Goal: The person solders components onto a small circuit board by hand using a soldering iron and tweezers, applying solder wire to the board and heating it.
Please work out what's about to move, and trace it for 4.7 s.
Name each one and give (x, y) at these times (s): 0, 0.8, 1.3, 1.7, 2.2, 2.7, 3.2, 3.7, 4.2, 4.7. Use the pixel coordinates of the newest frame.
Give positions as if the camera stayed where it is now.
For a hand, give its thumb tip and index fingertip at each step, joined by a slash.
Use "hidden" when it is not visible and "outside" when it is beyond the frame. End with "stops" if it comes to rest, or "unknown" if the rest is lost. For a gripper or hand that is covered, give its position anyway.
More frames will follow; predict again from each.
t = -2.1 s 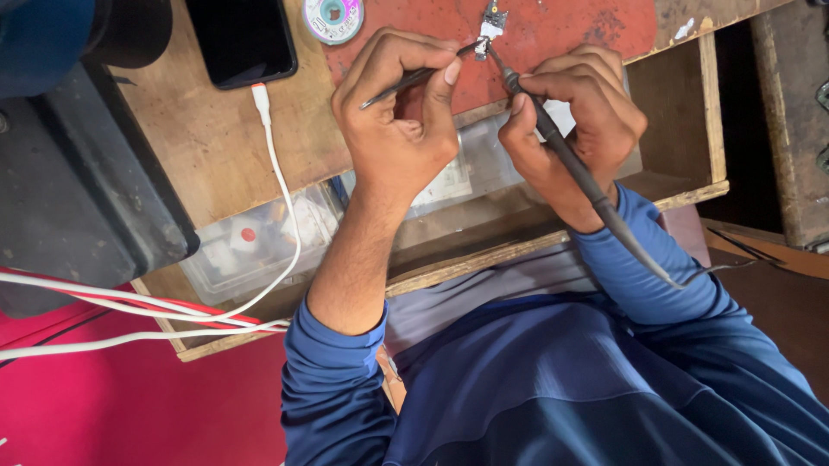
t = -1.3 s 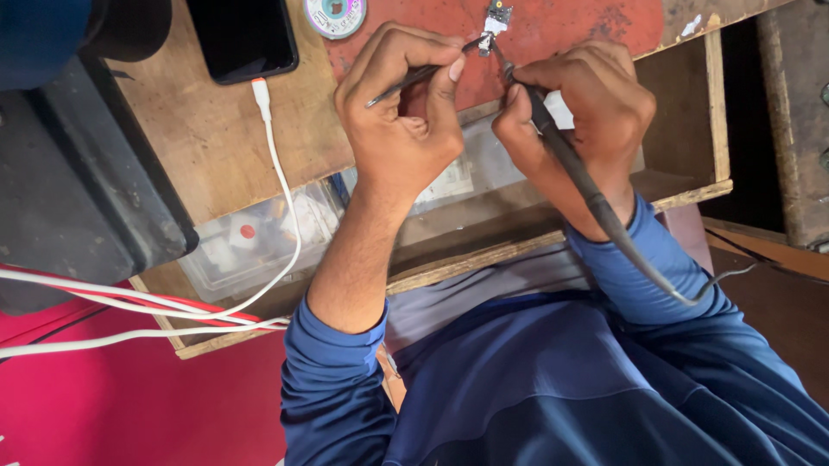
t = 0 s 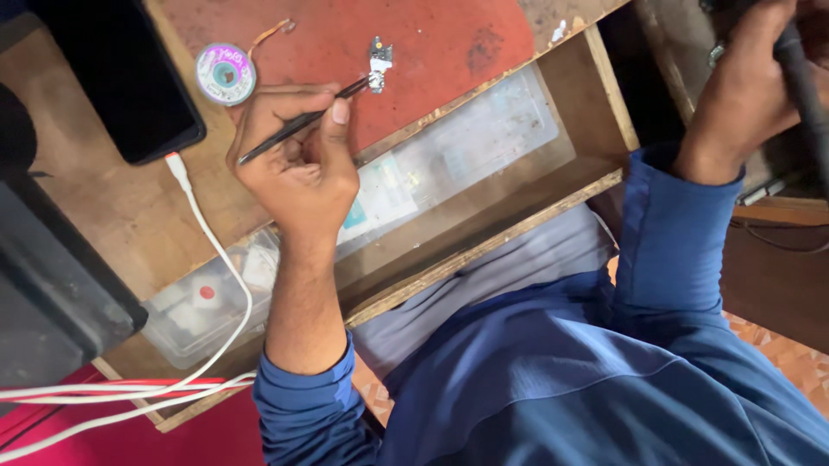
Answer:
black soldering iron: (806, 93) (796, 102) (794, 90) (792, 90) (738, 101) (547, 144) (481, 187) (474, 191) (470, 192) (464, 192)
right hand: outside/(753, 14) outside/(741, 21) outside/(730, 13) outside/(742, 13) (721, 42)/(674, 57) (462, 91)/(465, 86) (419, 127)/(420, 114) (409, 130)/(411, 115) (408, 130)/(410, 115) (403, 129)/(404, 114)

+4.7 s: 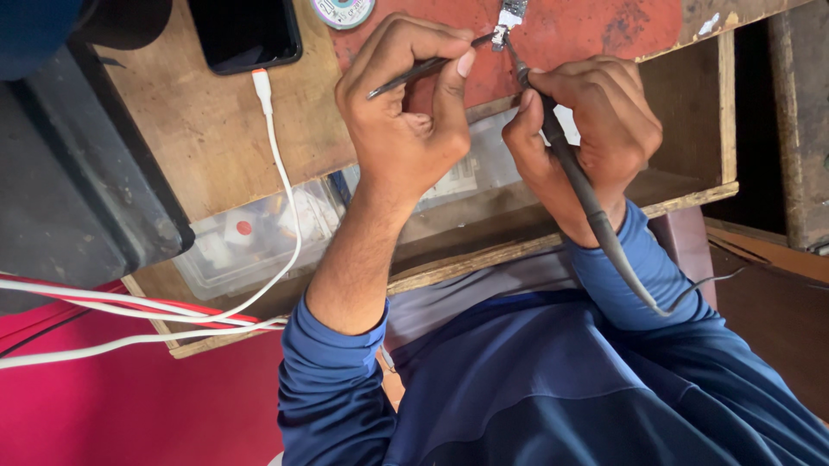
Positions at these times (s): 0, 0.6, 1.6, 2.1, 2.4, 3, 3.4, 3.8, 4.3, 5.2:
black soldering iron: (576, 177) (613, 140) (646, 152) (636, 157) (640, 152) (646, 149) (646, 151) (660, 144) (656, 146) (653, 146)
black tweezers: (427, 66) (429, 65) (433, 64) (436, 64) (437, 64) (440, 66) stops
left hand: (463, 48)/(456, 45) (465, 48)/(457, 45) (469, 46)/(466, 42) (472, 47)/(469, 43) stops
right hand: (527, 92)/(539, 75) (577, 45)/(573, 11) (557, 69)/(576, 57) (549, 74)/(572, 59) (558, 73)/(572, 63) (562, 66)/(572, 58) (566, 66)/(572, 59) (569, 57)/(577, 53) (565, 59)/(577, 55) (566, 58)/(577, 61)

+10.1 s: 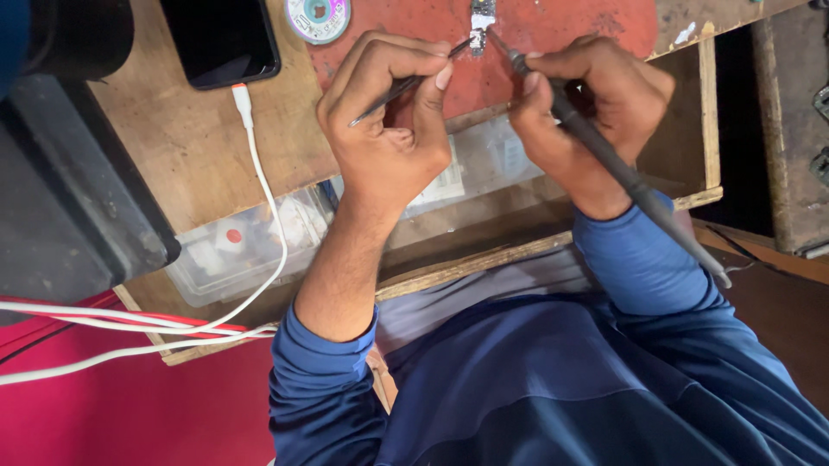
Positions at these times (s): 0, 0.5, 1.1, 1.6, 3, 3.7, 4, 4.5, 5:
black soldering iron: (607, 155) outside outside outside (612, 166) (572, 171) stops
right hand: (532, 68)/(546, 69) outside outside outside (540, 74)/(543, 74) (512, 86)/(520, 80) stops

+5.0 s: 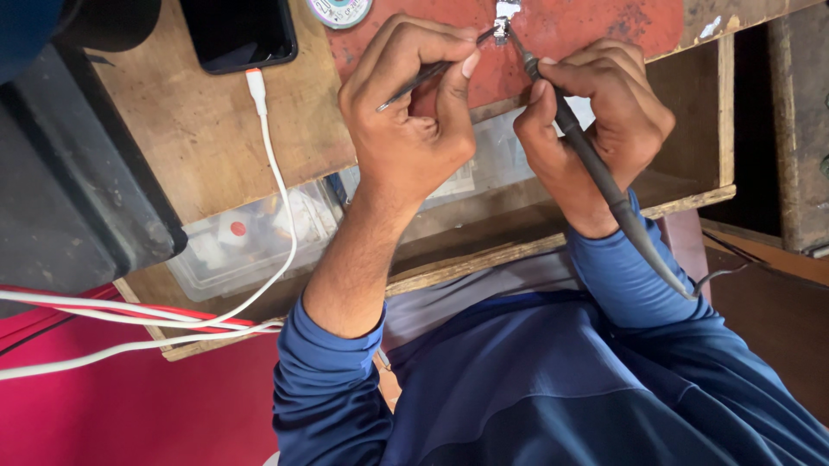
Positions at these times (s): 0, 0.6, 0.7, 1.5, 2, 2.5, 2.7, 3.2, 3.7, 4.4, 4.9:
black soldering iron: (597, 170) (594, 170) (598, 167) (617, 163) (608, 166) (599, 167) (591, 171) (599, 168) (605, 163) (595, 171) (596, 170)

